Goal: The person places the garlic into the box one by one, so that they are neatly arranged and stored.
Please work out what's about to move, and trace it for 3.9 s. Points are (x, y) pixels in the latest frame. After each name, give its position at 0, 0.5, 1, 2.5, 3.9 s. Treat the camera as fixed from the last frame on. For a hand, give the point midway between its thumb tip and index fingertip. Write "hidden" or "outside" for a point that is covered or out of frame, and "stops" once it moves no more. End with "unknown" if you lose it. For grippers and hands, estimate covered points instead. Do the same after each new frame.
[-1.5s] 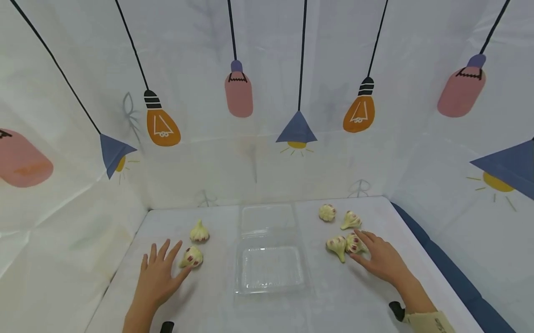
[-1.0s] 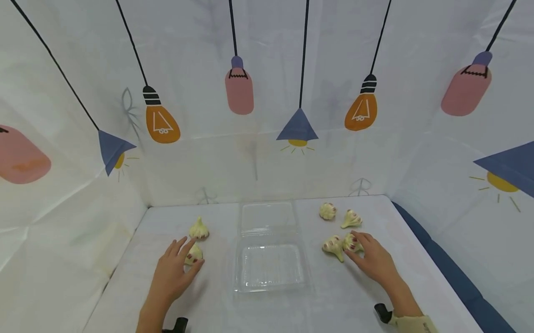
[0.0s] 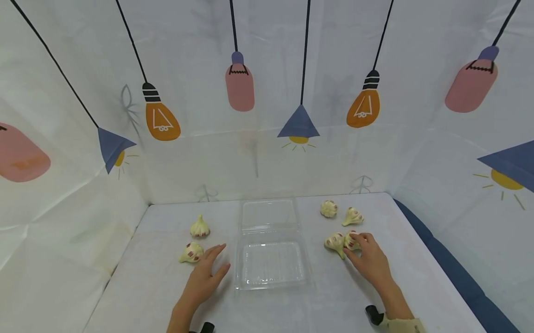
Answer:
garlic bulb: (335, 243) (335, 243) (335, 243) (331, 239) (312, 232)
left hand: (227, 258) (234, 256) stops
right hand: (351, 246) (346, 250) (345, 251) (342, 254) (322, 230)

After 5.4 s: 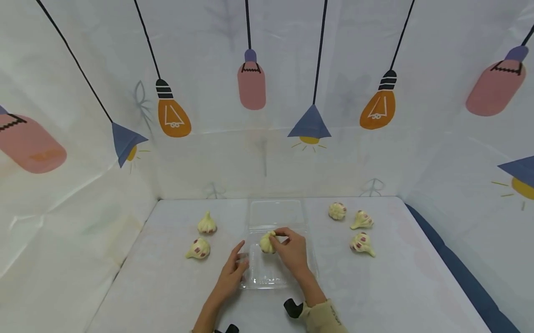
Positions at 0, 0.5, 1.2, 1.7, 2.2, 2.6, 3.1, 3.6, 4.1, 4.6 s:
garlic bulb: (268, 242) (260, 245) (255, 245) (256, 248) (256, 248) (257, 250) stops
right hand: (271, 239) (262, 241) (256, 242) (256, 244) (257, 245) (257, 245) (258, 247) (278, 242) (311, 238) (347, 244)

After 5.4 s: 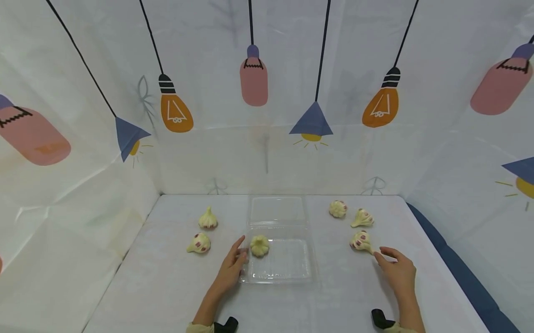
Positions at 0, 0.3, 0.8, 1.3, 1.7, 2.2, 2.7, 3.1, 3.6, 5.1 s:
garlic bulb: (361, 241) (361, 241) (361, 241) (361, 241) (361, 242) (360, 246) (342, 240) (321, 242) (302, 248) (270, 261)
right hand: (384, 255) (380, 254) (377, 255) (375, 256) (375, 255) (372, 241) (353, 235) (330, 236) (308, 241) (271, 256)

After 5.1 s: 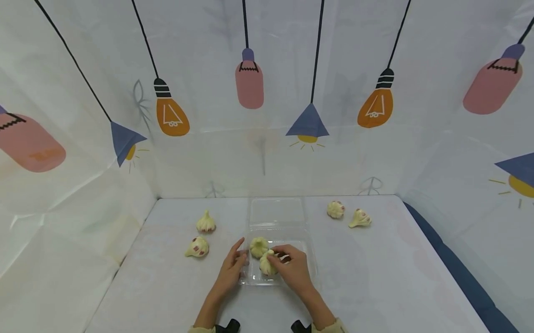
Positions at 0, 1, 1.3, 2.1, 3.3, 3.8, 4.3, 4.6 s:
garlic bulb: (269, 264) (259, 267) stops
right hand: (270, 258) (260, 260) (257, 263) (255, 264) (255, 265) (259, 262) (287, 255) (310, 252)

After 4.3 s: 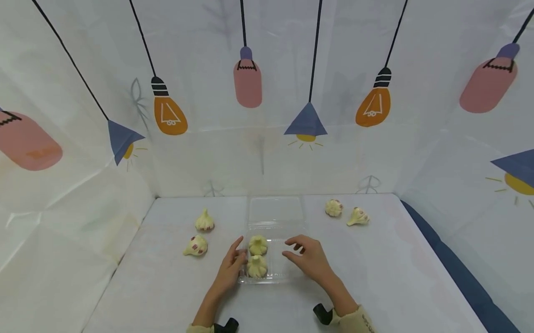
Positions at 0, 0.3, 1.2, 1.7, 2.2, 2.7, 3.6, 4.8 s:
right hand: (285, 253) (308, 251) (348, 236) (360, 224) (368, 214) (363, 212) (370, 214) (358, 217)

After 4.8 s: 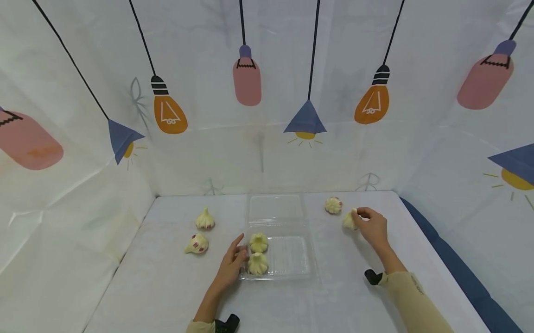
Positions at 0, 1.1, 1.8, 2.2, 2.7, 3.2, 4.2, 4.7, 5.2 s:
garlic bulb: (351, 220) (324, 226) (299, 234) (291, 237) (282, 241) (279, 243) stops
right hand: (357, 214) (328, 221) (302, 228) (292, 233) (283, 236) (279, 238) stops

